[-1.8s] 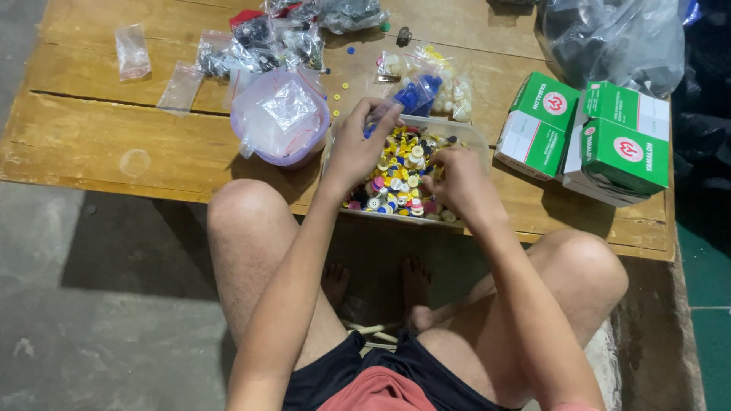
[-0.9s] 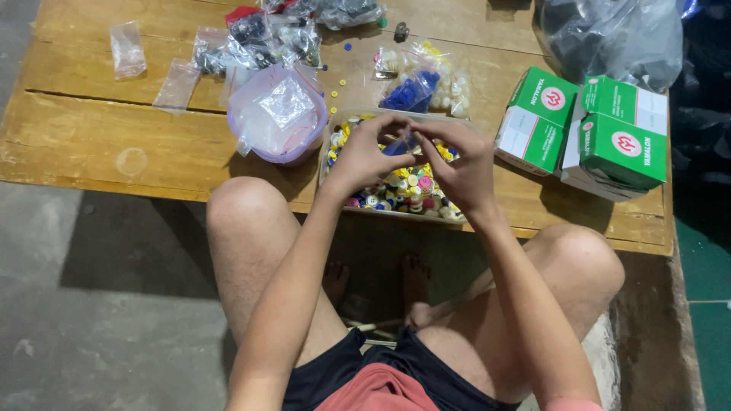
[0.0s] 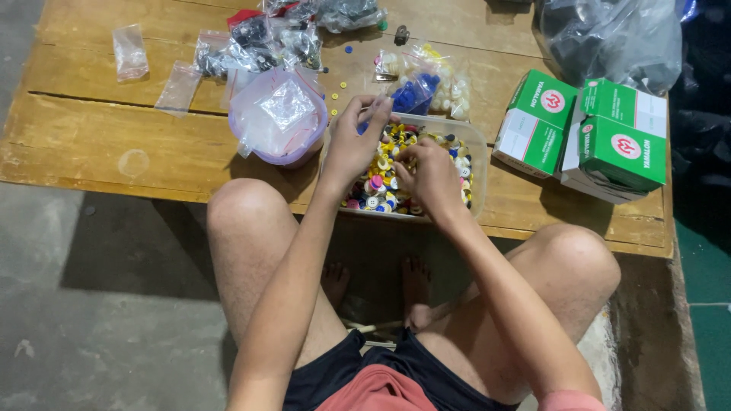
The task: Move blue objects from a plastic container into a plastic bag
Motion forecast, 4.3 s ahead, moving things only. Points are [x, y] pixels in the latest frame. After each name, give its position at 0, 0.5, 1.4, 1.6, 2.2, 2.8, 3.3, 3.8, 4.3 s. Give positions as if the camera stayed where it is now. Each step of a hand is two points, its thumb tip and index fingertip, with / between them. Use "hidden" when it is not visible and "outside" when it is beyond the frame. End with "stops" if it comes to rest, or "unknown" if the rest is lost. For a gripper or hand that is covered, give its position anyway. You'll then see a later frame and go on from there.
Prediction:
small clear bag of blue buttons: [368, 120] [368, 121] [371, 122] [385, 118] [390, 113] [394, 110] [406, 142] [385, 132] [367, 139]
left hand: [390, 100]/[388, 104] [392, 100]/[388, 103] [399, 106]/[393, 105] [413, 98]/[407, 100] [417, 89]/[415, 89] [419, 107]/[402, 80] [438, 148]/[428, 113] [382, 108]/[397, 105] [354, 113]/[372, 110]
right hand: [394, 167]/[397, 164] [392, 171]/[387, 161] [401, 158]/[399, 147] [418, 155]/[418, 148] [403, 163]/[403, 161] [414, 101]/[414, 91] [427, 129]/[425, 108] [436, 129]/[438, 119] [381, 176]/[375, 154]

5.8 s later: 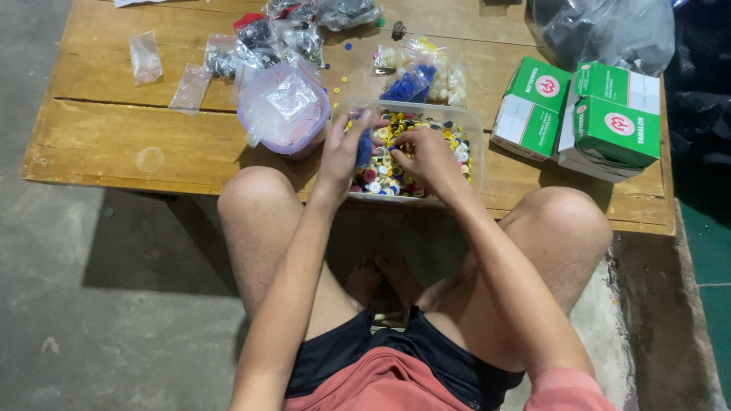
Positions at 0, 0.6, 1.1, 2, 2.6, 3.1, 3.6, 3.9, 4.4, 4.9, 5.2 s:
small clear bag of blue buttons: [363, 143] [367, 134] [371, 135] [367, 138] [378, 140] [367, 136] [372, 137] [371, 136] [374, 139] [379, 140] [370, 140]
blue button: [393, 148] [397, 132] [402, 128] hidden hidden hidden hidden hidden hidden hidden hidden
left hand: [369, 110]/[370, 114] [392, 133]/[372, 112] [401, 133]/[384, 110] [384, 114]/[384, 116] [408, 143]/[397, 123] [390, 137]/[379, 115] [396, 140]/[386, 121] [395, 136]/[384, 118] [403, 142]/[391, 119] [403, 144]/[390, 122] [374, 113]/[381, 117]
right hand: [394, 152]/[392, 145] [403, 139]/[396, 126] [404, 131]/[403, 124] [402, 183]/[399, 177] [404, 148]/[403, 144] [404, 152]/[403, 140] [413, 180]/[407, 175] [422, 150]/[415, 139] [411, 167]/[403, 165] [417, 116]/[407, 108] [436, 175]/[434, 168]

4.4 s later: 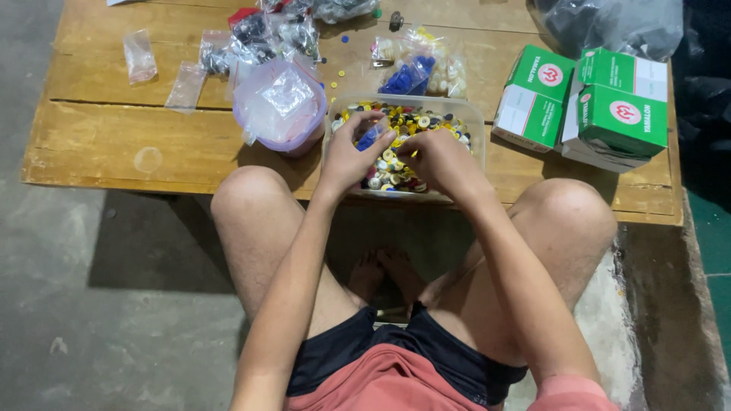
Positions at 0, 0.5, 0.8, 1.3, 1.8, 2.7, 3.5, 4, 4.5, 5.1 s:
small clear bag of blue buttons: [369, 136] [374, 137] [365, 137] [368, 137] [367, 137] [371, 139] [367, 137] [378, 148] [381, 145] [357, 125]
left hand: [398, 138]/[386, 115] [399, 141]/[385, 118] [369, 110]/[376, 113] [378, 114]/[380, 116] [379, 116]/[379, 117] [398, 148]/[383, 130] [395, 138]/[378, 127] [400, 161]/[392, 144] [397, 159]/[398, 144] [361, 105]/[361, 103]
right hand: [408, 163]/[400, 162] [412, 111]/[402, 103] [434, 171]/[432, 163] [424, 160]/[416, 153] [427, 160]/[416, 157] [411, 154]/[408, 150] [414, 151]/[405, 144] [388, 152]/[378, 144] [391, 139]/[396, 137] [392, 164]/[390, 156]

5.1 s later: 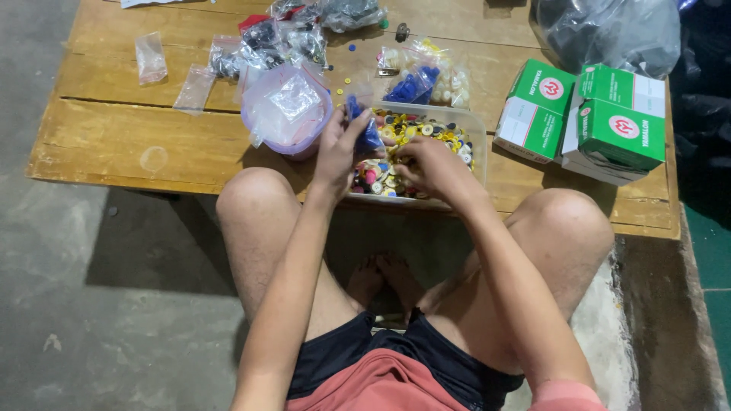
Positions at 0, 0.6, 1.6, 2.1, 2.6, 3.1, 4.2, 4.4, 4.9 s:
small clear bag of blue buttons: [364, 128] [348, 128] [357, 132] [363, 132] [374, 134] [383, 137] [370, 132] [381, 136] [339, 119]
blue button: hidden hidden hidden [403, 153] [400, 131] hidden hidden hidden hidden
left hand: [369, 109]/[369, 107] [343, 101]/[345, 99] [361, 107]/[361, 108] [355, 101]/[369, 107] [398, 135]/[389, 113] [402, 130]/[405, 118] [375, 112]/[379, 109] [403, 142]/[391, 112] [317, 91]/[344, 91]
right hand: [397, 168]/[395, 159] [358, 180]/[359, 179] [378, 180]/[371, 179] [401, 150]/[397, 140] [407, 135]/[406, 125] [400, 125]/[396, 115] [416, 145]/[412, 141] [412, 117]/[408, 109] [372, 158]/[360, 154]

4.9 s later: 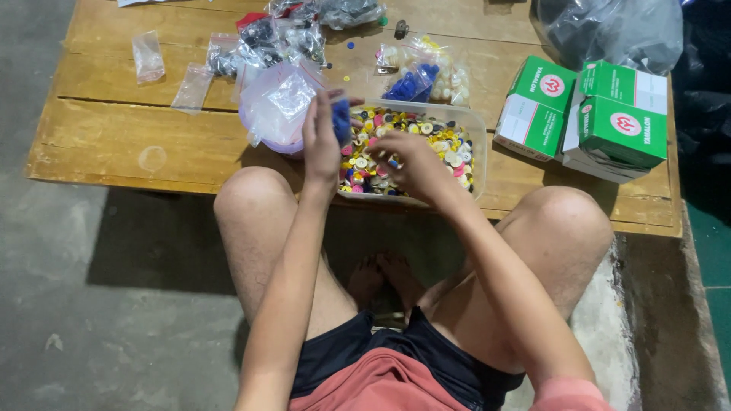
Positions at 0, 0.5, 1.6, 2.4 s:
small clear bag of blue buttons: [340, 120] [341, 123] [342, 127] [365, 131]
left hand: [319, 91]/[345, 92] [321, 93]/[348, 96] [324, 97]/[350, 95] [389, 128]/[376, 103]
right hand: [374, 159]/[362, 155] [350, 178]/[347, 174] [354, 179]/[350, 173] [401, 125]/[395, 114]

